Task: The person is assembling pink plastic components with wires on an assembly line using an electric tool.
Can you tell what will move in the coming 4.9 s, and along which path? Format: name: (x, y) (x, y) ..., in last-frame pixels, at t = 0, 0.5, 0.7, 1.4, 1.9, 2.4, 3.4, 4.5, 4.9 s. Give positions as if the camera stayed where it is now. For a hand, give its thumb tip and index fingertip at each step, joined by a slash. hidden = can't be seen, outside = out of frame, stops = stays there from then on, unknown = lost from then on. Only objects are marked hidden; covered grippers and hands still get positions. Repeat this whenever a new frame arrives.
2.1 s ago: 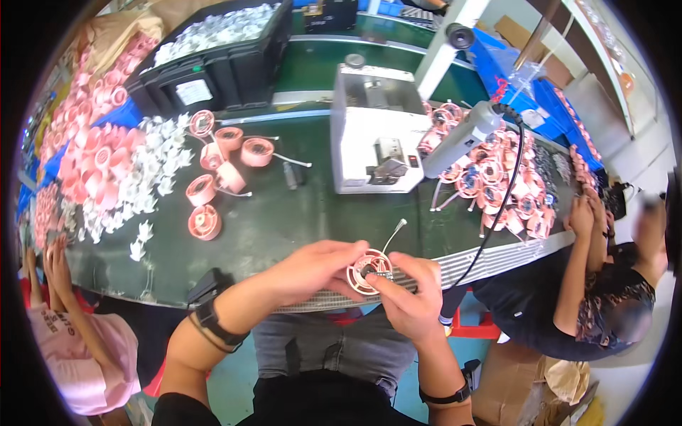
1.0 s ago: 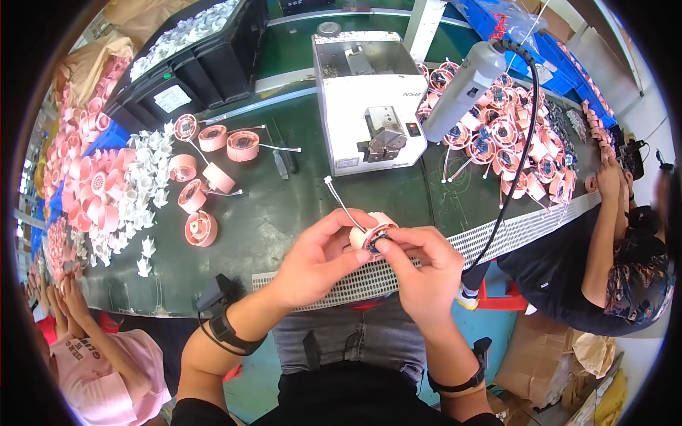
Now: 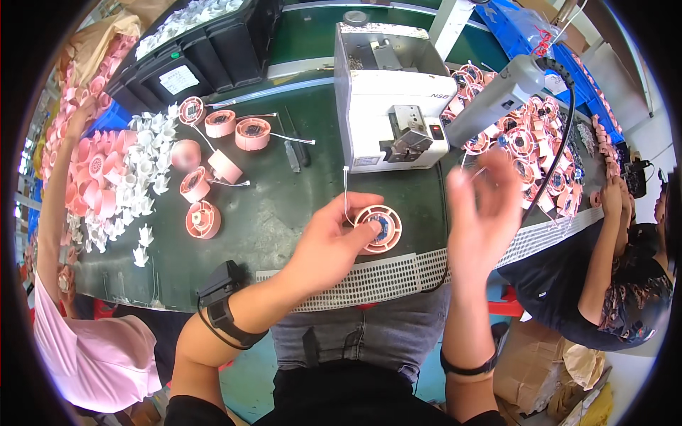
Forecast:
grey electric screwdriver: (494, 100) (566, 106) (531, 78) (516, 70) (503, 163) (494, 149) (487, 96) stops
pink round housing with wire: (377, 229) (372, 225) (374, 224) (372, 224) (376, 223) (376, 224) (226, 167) stops
left hand: (377, 226)/(379, 204) (367, 217)/(367, 204) (369, 214)/(376, 201) (368, 214)/(375, 201) (370, 210)/(379, 202) (370, 213)/(379, 204) (222, 182)/(187, 147) (375, 220)/(387, 219) (377, 231)/(391, 218)
right hand: (449, 177)/(487, 154) (539, 83)/(527, 61) (486, 56)/(481, 45) (457, 57)/(455, 53) (430, 159)/(437, 123) (423, 162)/(429, 129) (463, 150)/(468, 152) (380, 264)/(383, 230) (388, 256)/(401, 244)

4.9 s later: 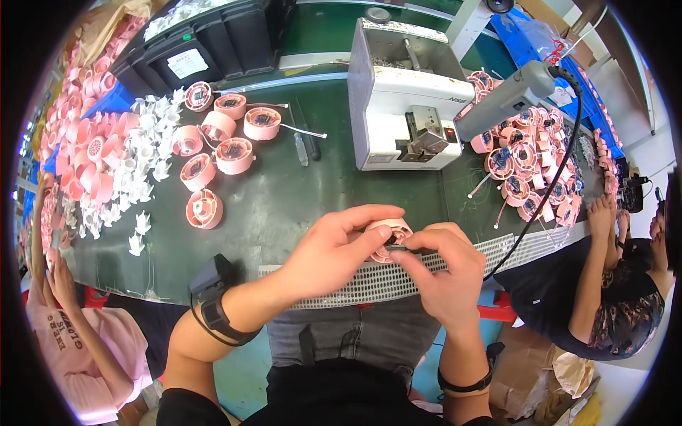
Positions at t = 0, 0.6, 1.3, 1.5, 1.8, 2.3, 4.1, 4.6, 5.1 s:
grey electric screwdriver: (504, 101) (504, 101) (504, 101) (504, 101) (574, 137) (541, 79) (508, 149) (517, 118) (517, 118)
pink round housing with wire: (388, 240) (386, 237) (380, 234) (382, 231) (378, 233) (376, 232) (367, 226) (212, 181) (221, 179)
pink round housing with wire: hidden hidden hidden hidden hidden hidden hidden (497, 164) (399, 250)
left hand: (387, 230)/(400, 217) (388, 228)/(394, 211) (384, 239)/(393, 211) (387, 234)/(396, 207) (386, 234)/(393, 211) (385, 232)/(388, 213) (382, 228)/(389, 206) (214, 179)/(189, 144) (403, 255)/(409, 213)
right hand: (397, 255)/(411, 244) (399, 241)/(410, 223) (397, 238)/(403, 216) (481, 135)/(509, 123) (557, 127)/(553, 99) (486, 59)/(492, 56) (436, 175)/(432, 132) (481, 167)/(514, 165) (405, 272)/(426, 224)

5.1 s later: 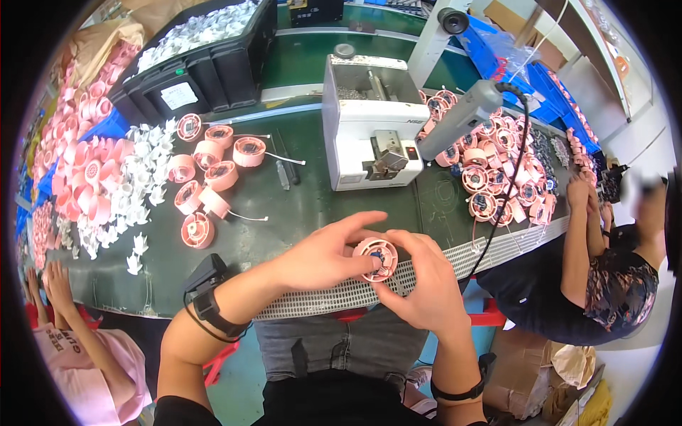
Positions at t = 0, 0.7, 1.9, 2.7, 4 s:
grey electric screwdriver: (460, 119) (460, 119) (493, 93) (474, 161) (463, 120)
pink round housing with wire: (375, 259) (361, 243) (355, 242) (359, 241) (250, 186)
left hand: (378, 262)/(382, 226) (366, 259)/(371, 225) (358, 238)/(366, 221) (359, 240)/(366, 221) (259, 186)/(251, 158)
right hand: (382, 278)/(396, 232) (377, 252)/(381, 242) (439, 84)/(445, 79) (414, 161)/(426, 133) (465, 209)/(501, 185)

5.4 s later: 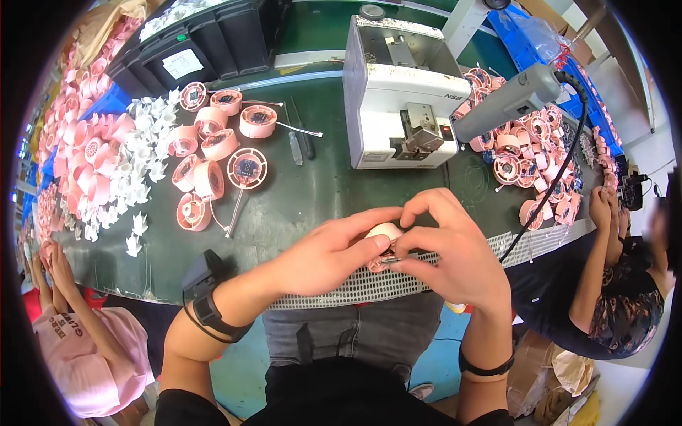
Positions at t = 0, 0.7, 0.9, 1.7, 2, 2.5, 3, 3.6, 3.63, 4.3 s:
pink round housing with wire: (384, 245) (378, 235) (378, 237) (380, 228) (378, 233) (372, 231) (373, 230) (374, 217) stops
left hand: (384, 237)/(399, 220) (382, 246)/(390, 203) (374, 242)/(389, 200) (379, 236)/(394, 197) (379, 230)/(392, 201) (381, 239)/(391, 213) (374, 235)/(387, 211) (370, 227)/(384, 193) stops
right hand: (404, 264)/(408, 251) (389, 244)/(392, 215) (389, 241)/(389, 214) (399, 235)/(403, 224) (407, 236)/(410, 227) (396, 233)/(400, 225) (386, 226)/(395, 206) (390, 222)/(397, 213) (388, 224)/(395, 213) (388, 229)/(396, 214)

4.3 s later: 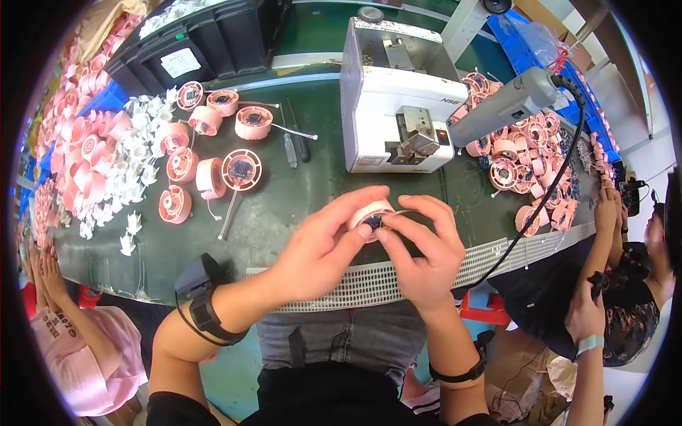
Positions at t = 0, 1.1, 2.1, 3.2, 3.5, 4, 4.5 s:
grey electric screwdriver: (503, 106) (503, 106) (502, 112) (544, 91) (546, 181) (521, 178) (490, 157)
pink round housing with wire: (372, 219) (371, 221) (390, 245) (391, 245) (394, 245) (388, 246) (372, 238)
left hand: (365, 231)/(381, 192) (369, 232)/(383, 199) (389, 239)/(401, 222) (390, 239)/(401, 226) (390, 238)/(401, 226) (388, 238)/(397, 227) (381, 232)/(390, 223)
right hand: (383, 232)/(391, 218) (381, 230)/(388, 220) (460, 132)/(489, 112) (476, 71)/(485, 62) (492, 162)/(502, 123) (451, 169)/(464, 138) (431, 178)/(446, 149)

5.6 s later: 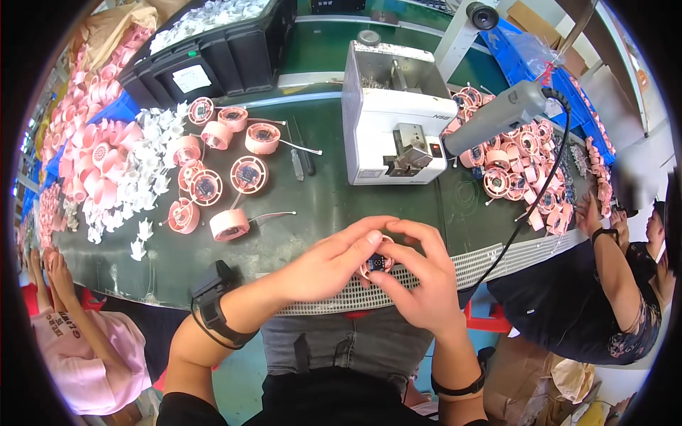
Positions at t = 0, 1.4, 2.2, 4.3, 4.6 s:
grey electric screwdriver: (494, 118) (494, 118) (494, 118) (519, 203) (514, 204)
pink round housing with wire: (375, 259) (368, 266) (379, 245) (376, 252) (377, 252)
left hand: (375, 232)/(394, 223) (376, 238)/(391, 236) (383, 259)/(392, 215) (384, 252)/(388, 237) (386, 252)/(388, 237)
right hand: (372, 282)/(380, 246) (384, 267)/(383, 257) (394, 249)/(394, 232) (453, 190)/(465, 145) (453, 192)/(464, 152)

